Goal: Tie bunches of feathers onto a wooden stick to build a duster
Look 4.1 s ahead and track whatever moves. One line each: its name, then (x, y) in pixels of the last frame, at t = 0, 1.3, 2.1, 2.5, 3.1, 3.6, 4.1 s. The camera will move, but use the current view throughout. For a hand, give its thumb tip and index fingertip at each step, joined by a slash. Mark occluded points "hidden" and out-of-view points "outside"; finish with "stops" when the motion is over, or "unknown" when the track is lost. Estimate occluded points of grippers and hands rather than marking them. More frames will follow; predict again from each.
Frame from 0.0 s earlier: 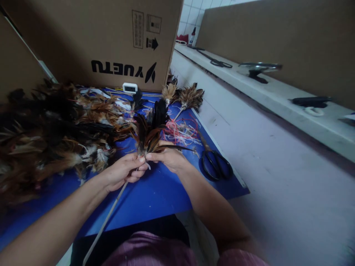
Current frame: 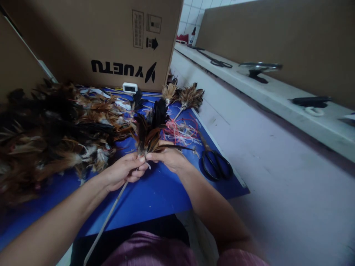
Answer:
wooden stick with feather head: (142, 155) (121, 139) (73, 121) (70, 118) (64, 117) (67, 117) (67, 117)
black feather bunch: hidden hidden hidden hidden hidden (126, 117) (122, 91)
left hand: (147, 158)/(147, 163) (129, 145)/(124, 153) (82, 126)/(86, 128) (78, 126)/(83, 127) (72, 125)/(77, 125) (78, 124)/(77, 128) (78, 126)/(80, 125)
right hand: (147, 157)/(153, 152) (162, 135)/(166, 132) (127, 132)/(120, 123) (124, 127)/(121, 126) (106, 129)/(106, 132) (135, 119)/(135, 121) (131, 93)/(128, 97)

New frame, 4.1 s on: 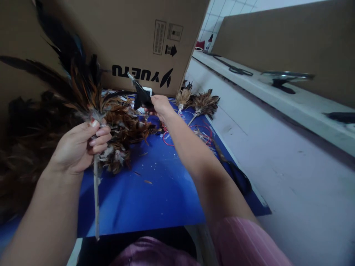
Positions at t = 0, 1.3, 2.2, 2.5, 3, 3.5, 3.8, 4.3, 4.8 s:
wooden stick with feather head: (95, 118) (93, 118) (94, 118) (95, 118) (92, 118) (87, 115) (82, 114) (70, 108) (54, 112)
black feather bunch: (141, 95) (133, 113) (133, 113) (133, 113) (133, 113) (133, 113) hidden hidden hidden
left hand: (103, 127)/(105, 127) (102, 125)/(101, 127) (100, 125)/(103, 126) (99, 125)/(103, 125) (100, 124)/(101, 125) (96, 123)/(96, 124) (90, 122)/(90, 122) (80, 116)/(82, 115) (64, 120)/(66, 120)
right hand: (149, 97)/(146, 101) (121, 159)/(119, 157) (146, 134)/(140, 129) (123, 144)/(117, 141) (142, 136)/(139, 135) (113, 140)/(114, 137) (125, 128)/(125, 131) (122, 143)/(125, 142) (116, 149)/(114, 146)

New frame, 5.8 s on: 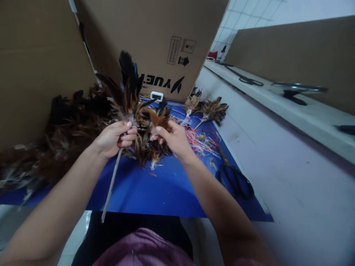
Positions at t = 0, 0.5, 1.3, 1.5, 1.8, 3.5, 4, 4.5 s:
wooden stick with feather head: (129, 120) (166, 142) (166, 146) (166, 146) (165, 147) (171, 149) stops
reddish-brown feather bunch: (159, 123) (180, 134) (178, 137) (179, 137) (178, 138) hidden hidden hidden
left hand: (135, 125)/(129, 129) (169, 145)/(165, 149) (170, 148)/(168, 153) (170, 149)/(168, 152) (170, 151)/(168, 153) (170, 162)/(172, 160) (174, 159)/(175, 155) (168, 141)/(171, 146)
right hand: (155, 127)/(157, 127) (177, 139)/(177, 138) (174, 142)/(177, 141) stops

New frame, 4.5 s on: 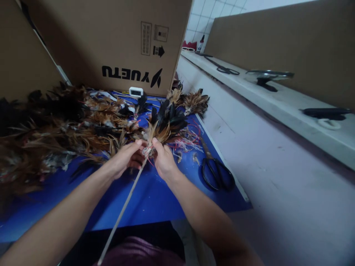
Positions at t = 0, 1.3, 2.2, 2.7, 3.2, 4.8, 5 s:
wooden stick with feather head: (150, 149) (143, 151) (140, 151) (142, 153) (147, 163) (148, 164) (147, 161)
golden-brown feather bunch: hidden hidden hidden hidden hidden (90, 155) (101, 131)
left hand: (143, 142)/(148, 146) (148, 151)/(146, 158) (148, 149)/(144, 156) (152, 153)/(148, 158) (153, 158)/(150, 164) (153, 161)/(156, 164) (153, 160)/(153, 165)
right hand: (153, 138)/(144, 143) (146, 144)/(134, 140) (150, 141)/(145, 145) (165, 133)/(165, 129) (110, 161)/(114, 162) (97, 157)/(96, 157) (98, 139)/(101, 134)

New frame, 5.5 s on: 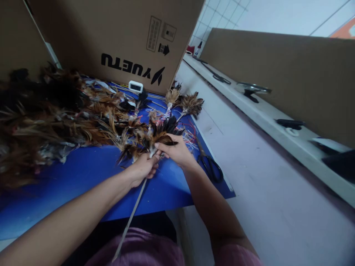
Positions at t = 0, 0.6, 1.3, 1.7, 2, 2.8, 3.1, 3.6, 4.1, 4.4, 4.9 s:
wooden stick with feather head: (152, 154) (154, 154) (154, 154) (154, 149) (157, 148) (159, 151) (160, 152) (161, 151) (161, 152) (162, 151) (158, 147)
left hand: (162, 155)/(159, 159) (166, 157)/(158, 161) (164, 155)/(157, 160) (165, 152)/(158, 159) (165, 153)/(157, 161) (159, 148)/(159, 156) (163, 152)/(159, 159) (166, 155)/(160, 163) (167, 156)/(166, 165) (167, 157)/(158, 166) (165, 154)/(156, 159)
right hand: (154, 144)/(159, 146) (161, 147)/(157, 148) (159, 146)/(156, 139) (161, 159)/(159, 161) (151, 147)/(151, 154) (156, 143)/(146, 146) (158, 144)/(146, 149) (159, 145)/(145, 150) (160, 146)/(143, 150) (161, 147)/(145, 151) (157, 143)/(147, 151)

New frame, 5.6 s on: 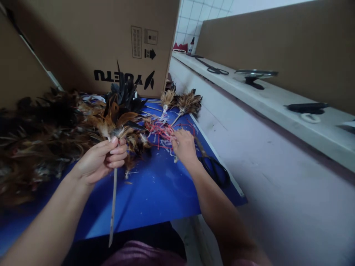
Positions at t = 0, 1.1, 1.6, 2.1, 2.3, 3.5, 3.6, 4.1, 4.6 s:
wooden stick with feather head: (115, 137) (113, 124) (93, 105) (103, 124) (102, 127) (104, 131) stops
tangle of pink and white strings: (164, 133) (166, 132) (158, 134) (144, 136) (138, 138) stops
single white tying string: hidden hidden hidden hidden hidden (158, 109) (158, 111) (154, 123) (153, 102)
left hand: (122, 140)/(122, 145) (118, 126)/(118, 126) (99, 108)/(98, 110) (108, 128)/(111, 131) (108, 131)/(107, 135) (114, 134)/(108, 137) stops
right hand: (172, 139)/(170, 137) (169, 146)/(172, 137) (145, 157)/(145, 145) unknown

